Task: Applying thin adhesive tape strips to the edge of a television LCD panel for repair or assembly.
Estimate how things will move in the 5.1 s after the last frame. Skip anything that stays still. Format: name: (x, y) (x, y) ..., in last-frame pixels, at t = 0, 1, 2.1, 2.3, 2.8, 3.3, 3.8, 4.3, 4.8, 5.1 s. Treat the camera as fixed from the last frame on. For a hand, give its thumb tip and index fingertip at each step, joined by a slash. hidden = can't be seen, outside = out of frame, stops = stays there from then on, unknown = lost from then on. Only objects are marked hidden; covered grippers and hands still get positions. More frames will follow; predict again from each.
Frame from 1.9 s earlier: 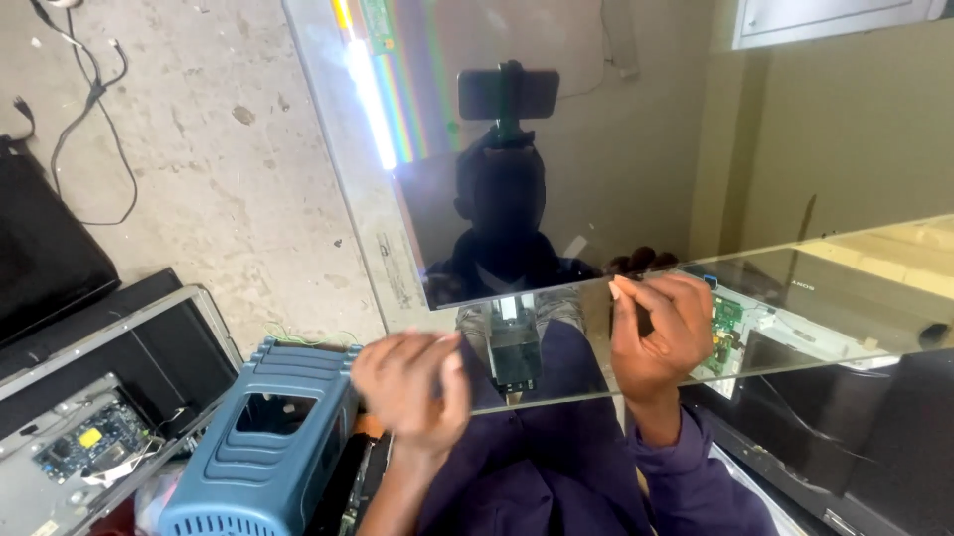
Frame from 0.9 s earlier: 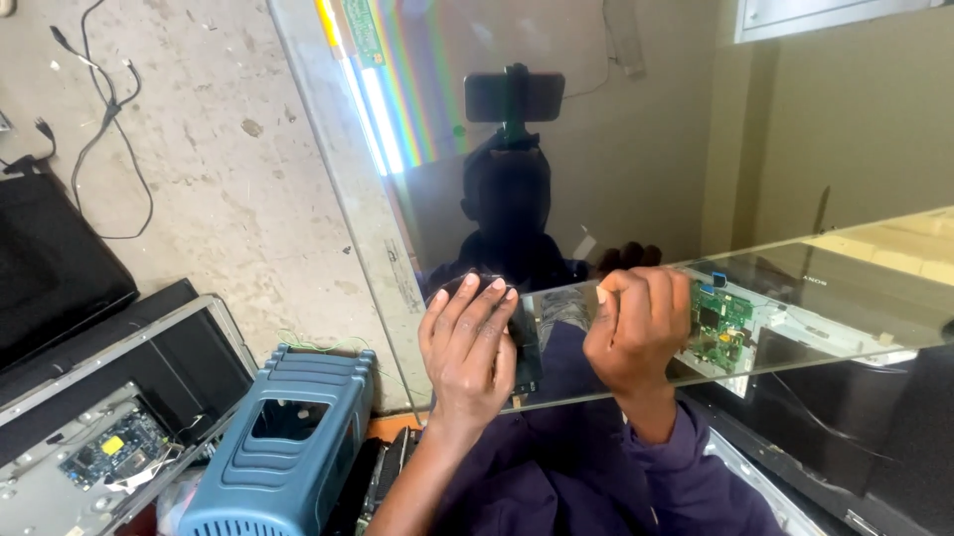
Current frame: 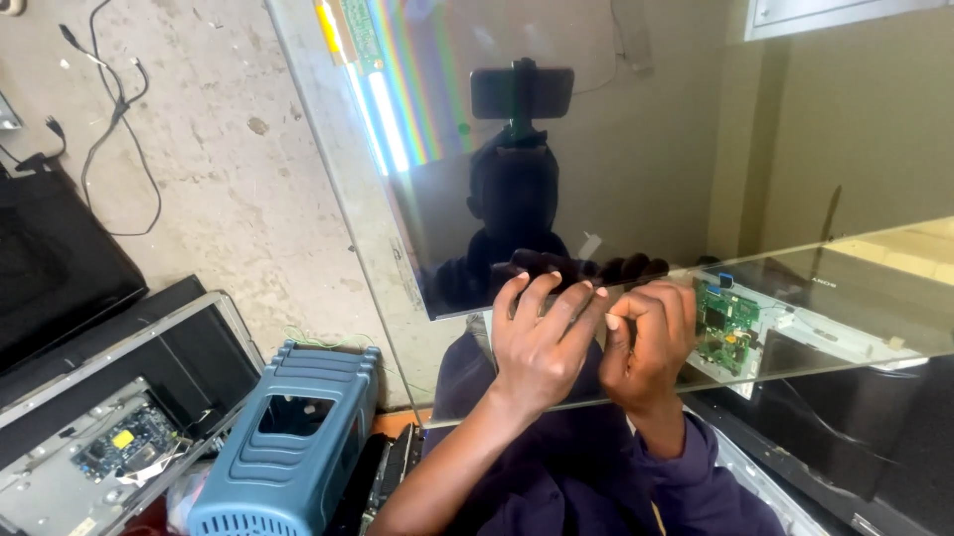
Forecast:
thin tape strip: (608, 302) (592, 364) (530, 342) (530, 376) (510, 411) (495, 384) (466, 421) (459, 398) (445, 444) (445, 463)
left hand: (597, 302)/(609, 296) (572, 328)/(580, 329) (539, 387)/(538, 382) (548, 433)/(547, 433) (492, 380)/(514, 359) (514, 455)/(512, 441) (464, 382)/(474, 365) (466, 451)/(469, 439) (435, 416)/(454, 385) (449, 422)/(457, 406)
right hand: (613, 313)/(614, 315) (593, 390)/(603, 395) (583, 380)/(576, 361) (528, 334)/(537, 330) (526, 451)/(531, 449) (491, 340)/(498, 342) (469, 450)/(476, 453) (455, 362)/(464, 361) (446, 459)/(455, 463) (444, 480)/(455, 490)

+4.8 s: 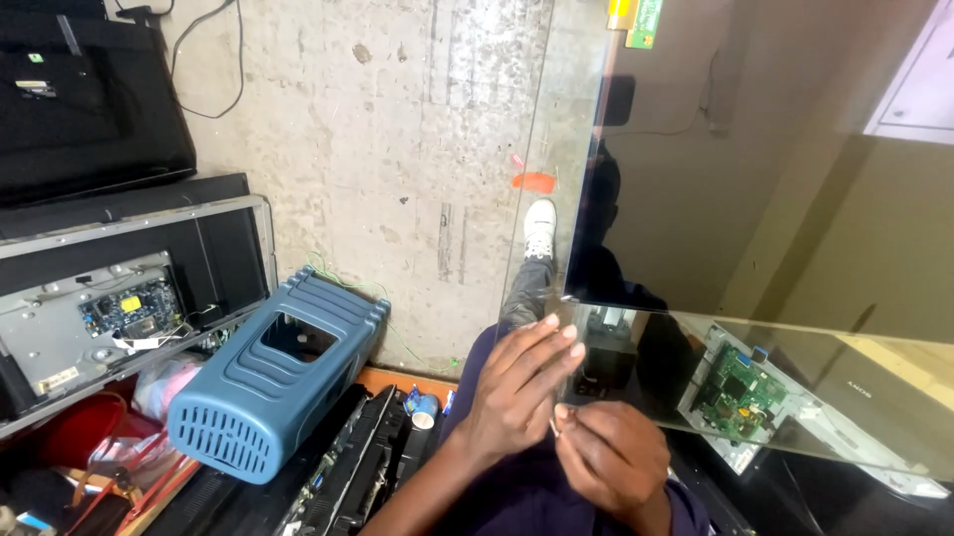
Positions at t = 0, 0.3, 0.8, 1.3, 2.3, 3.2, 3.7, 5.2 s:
thin tape strip: (555, 402) (549, 420) (437, 392) hidden hidden hidden hidden hidden
left hand: (545, 373)/(579, 350) (561, 383)/(572, 371) (432, 386)/(456, 402) (528, 404)/(541, 399) outside/(796, 530) outside outside outside
right hand: (554, 416)/(563, 423) (545, 435)/(556, 448) (797, 303)/(907, 213) (722, 401)/(792, 321) outside outside outside outside

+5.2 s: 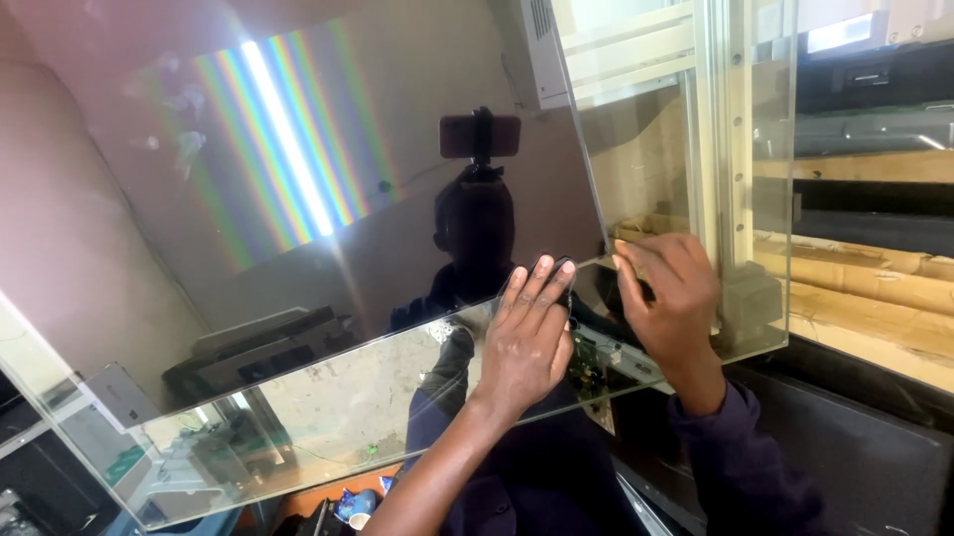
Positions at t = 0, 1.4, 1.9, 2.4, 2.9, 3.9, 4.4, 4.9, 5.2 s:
right hand: (621, 248)/(619, 247) (613, 252)/(633, 257) (613, 250)/(632, 254) (612, 247)/(632, 254) (612, 246)/(635, 254) (608, 251)/(617, 256) (619, 249)/(630, 262) (644, 243)/(642, 247) (660, 231)/(656, 241)

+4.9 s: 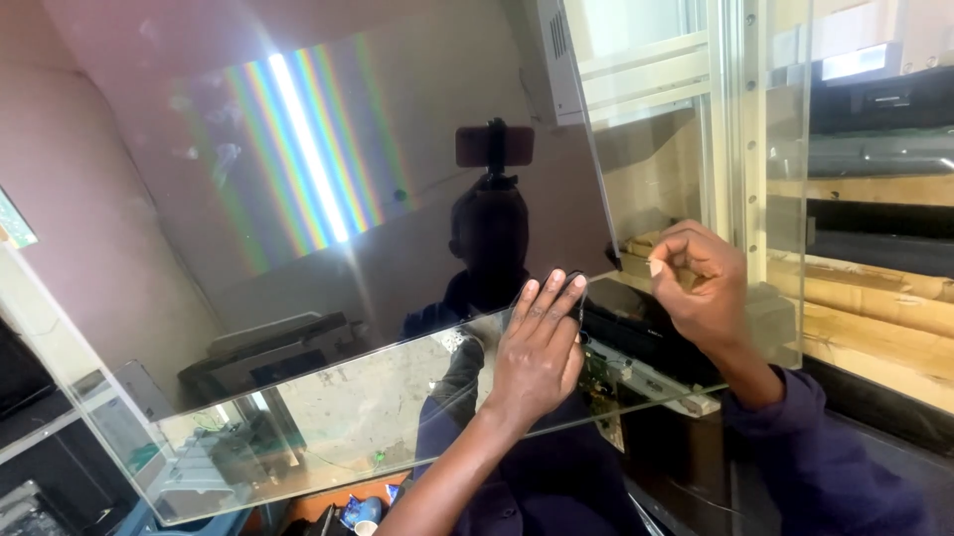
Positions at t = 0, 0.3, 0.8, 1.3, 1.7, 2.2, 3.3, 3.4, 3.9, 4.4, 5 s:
thin tape strip: (635, 259) (641, 251) (639, 245) (657, 251) (714, 346) (674, 285) (644, 219) (651, 202) (647, 191) (669, 213) (647, 232)
left hand: (577, 329)/(578, 324) (579, 329)/(578, 325) (578, 331)/(580, 324) (587, 338)/(586, 331) (663, 302)/(669, 283) (698, 324)/(678, 332) (677, 267)/(681, 317) (712, 290)/(675, 345) (640, 203)/(648, 251) (711, 280)/(694, 348) (622, 223)/(625, 269)
right hand: (654, 261)/(652, 265) (669, 251)/(665, 260) (665, 250)/(662, 251) (713, 284)/(703, 282) (775, 408)/(761, 407) (713, 238)/(671, 246) (669, 145)/(644, 173) (621, 100)/(618, 147) (685, 260)/(699, 300) (636, 87)/(612, 133) (658, 226)/(663, 264)

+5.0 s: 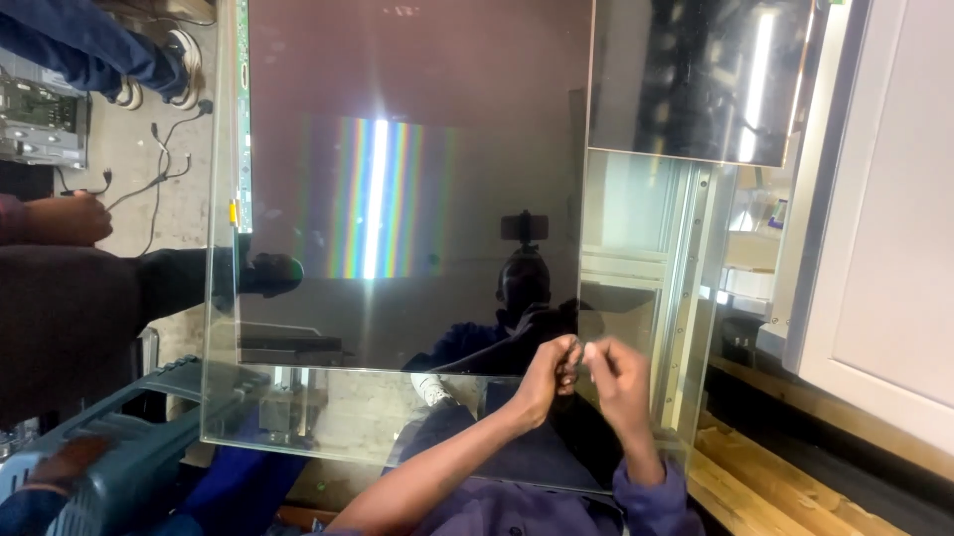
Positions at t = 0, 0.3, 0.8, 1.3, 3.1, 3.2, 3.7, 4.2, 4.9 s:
thin tape strip: (581, 350) (542, 411) (422, 479) (305, 511) hidden hidden hidden hidden hidden
left hand: (571, 341)/(565, 364) (549, 383)/(539, 405) (408, 464)/(408, 489) (292, 516)/(301, 520) (256, 431)/(279, 427) (256, 415)/(278, 423) (235, 345)/(244, 330) (163, 379)/(173, 351) (81, 390)/(93, 361)
right hand: (587, 349)/(585, 369) (543, 416)/(537, 419) (419, 490)/(428, 410) outside/(387, 498) outside/(260, 458) outside/(260, 464) (202, 421)/(210, 394) (181, 381)/(170, 351) (78, 385)/(72, 364)

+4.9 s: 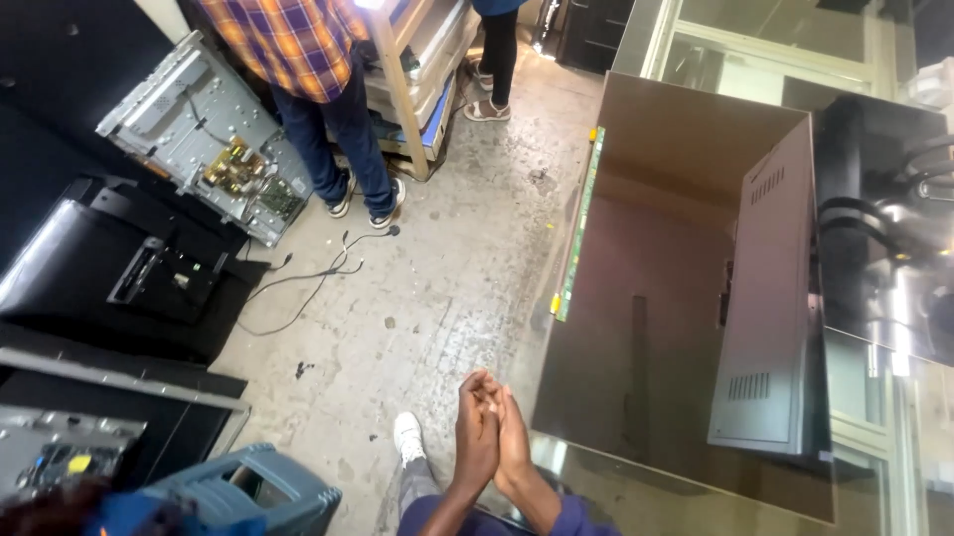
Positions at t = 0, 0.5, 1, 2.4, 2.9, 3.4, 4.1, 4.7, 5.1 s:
small razor blade: hidden hidden hidden hidden (529, 172) (536, 88) (546, 85) (534, 142) (511, 210)
left hand: (462, 401)/(455, 382) (359, 316)/(364, 304) (368, 261)/(370, 266) (542, 77)/(542, 90) (524, 78)/(528, 86) (535, 64)/(551, 66) (542, 56)/(538, 69) (543, 64)/(528, 72) (534, 84)/(530, 88)
right hand: (504, 389)/(482, 375) (378, 302)/(375, 298) (394, 274)/(389, 272) (533, 110)/(534, 111) (540, 173)/(540, 173) (551, 96)/(546, 89) (545, 82)/(545, 79) (542, 144)/(544, 143) (517, 212)/(522, 213)

